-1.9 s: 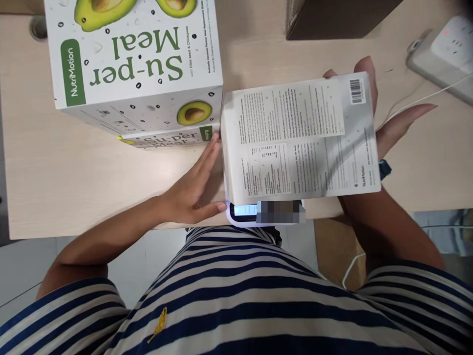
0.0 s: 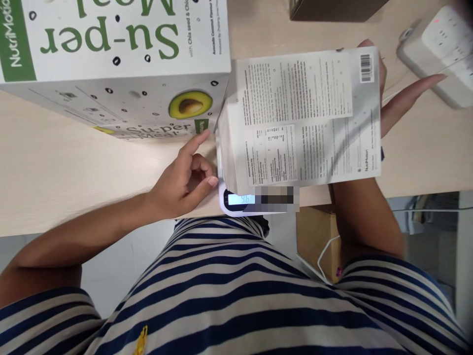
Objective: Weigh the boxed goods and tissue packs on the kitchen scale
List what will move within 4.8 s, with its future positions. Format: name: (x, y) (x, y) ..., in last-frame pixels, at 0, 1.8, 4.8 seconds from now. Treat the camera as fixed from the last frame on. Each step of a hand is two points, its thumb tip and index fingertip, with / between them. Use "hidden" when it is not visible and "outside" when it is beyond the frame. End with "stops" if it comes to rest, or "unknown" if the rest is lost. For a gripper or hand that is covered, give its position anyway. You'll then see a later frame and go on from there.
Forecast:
white and brown Su-per Meal box: (302, 120) (302, 120) outside
right hand: outside/(365, 53) (441, 81)/(375, 37) unknown

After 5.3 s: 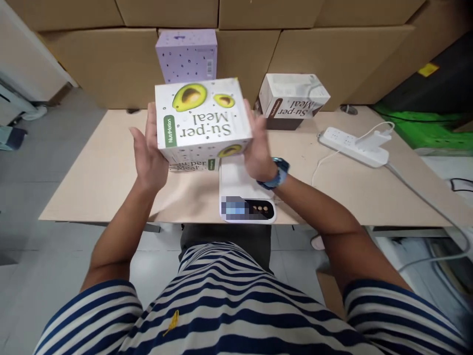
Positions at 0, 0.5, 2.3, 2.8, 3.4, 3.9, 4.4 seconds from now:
large avocado Su-per Meal box: (202, 120) (260, 158) (267, 157) (267, 157) (252, 164) (311, 67) (300, 64)
left hand: (137, 124)/(173, 99) (214, 184)/(229, 140) unknown

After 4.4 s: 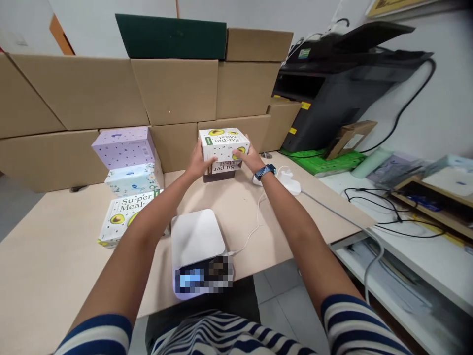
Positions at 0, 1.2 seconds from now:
large avocado Su-per Meal box: (224, 144) (215, 160)
small avocado Su-per Meal box: (127, 217) (139, 224)
left hand: (219, 159)/(208, 136) (85, 225)/(123, 209)
right hand: (233, 149)/(237, 140) (141, 207)/(137, 203)

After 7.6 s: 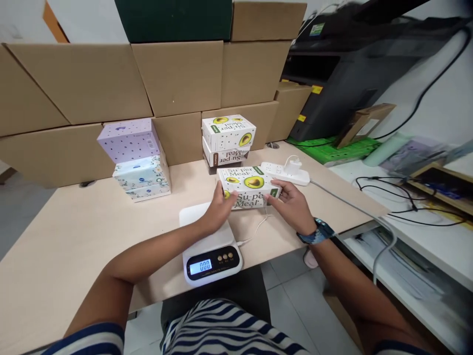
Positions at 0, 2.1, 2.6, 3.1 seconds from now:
small avocado Su-per Meal box: (249, 186) (230, 186) stops
purple dotted box: (129, 140) (215, 218) (205, 220) (205, 221)
right hand: (263, 195)/(268, 183) (260, 242)/(238, 215) (240, 245)/(222, 219) (249, 227)/(236, 209)

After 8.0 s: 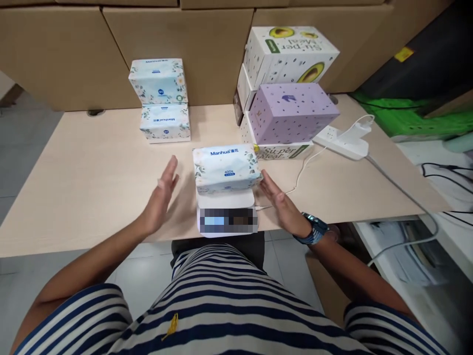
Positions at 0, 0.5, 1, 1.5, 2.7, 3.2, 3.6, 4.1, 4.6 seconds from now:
Manhua floral tissue pack: (226, 168) (226, 168) (226, 168) (319, 54) (309, 76) (309, 76) (309, 76) (309, 76) hidden
Manhua floral tissue pack: (166, 122) (166, 122) (166, 122) (166, 122) (166, 122) (201, 115) (233, 169) stops
left hand: (159, 177)/(181, 156) (148, 173)/(171, 157) (182, 180)/(199, 158) (261, 14)/(304, 20) (104, 105)/(121, 106) unknown
right hand: (275, 194)/(258, 167) (294, 190)/(270, 163) (256, 212)/(266, 163) (371, 90)/(379, 36) (196, 98)/(212, 104) (267, 104)/(222, 109) (282, 180)/(263, 164) (305, 183)/(285, 162) (296, 190)/(286, 166)

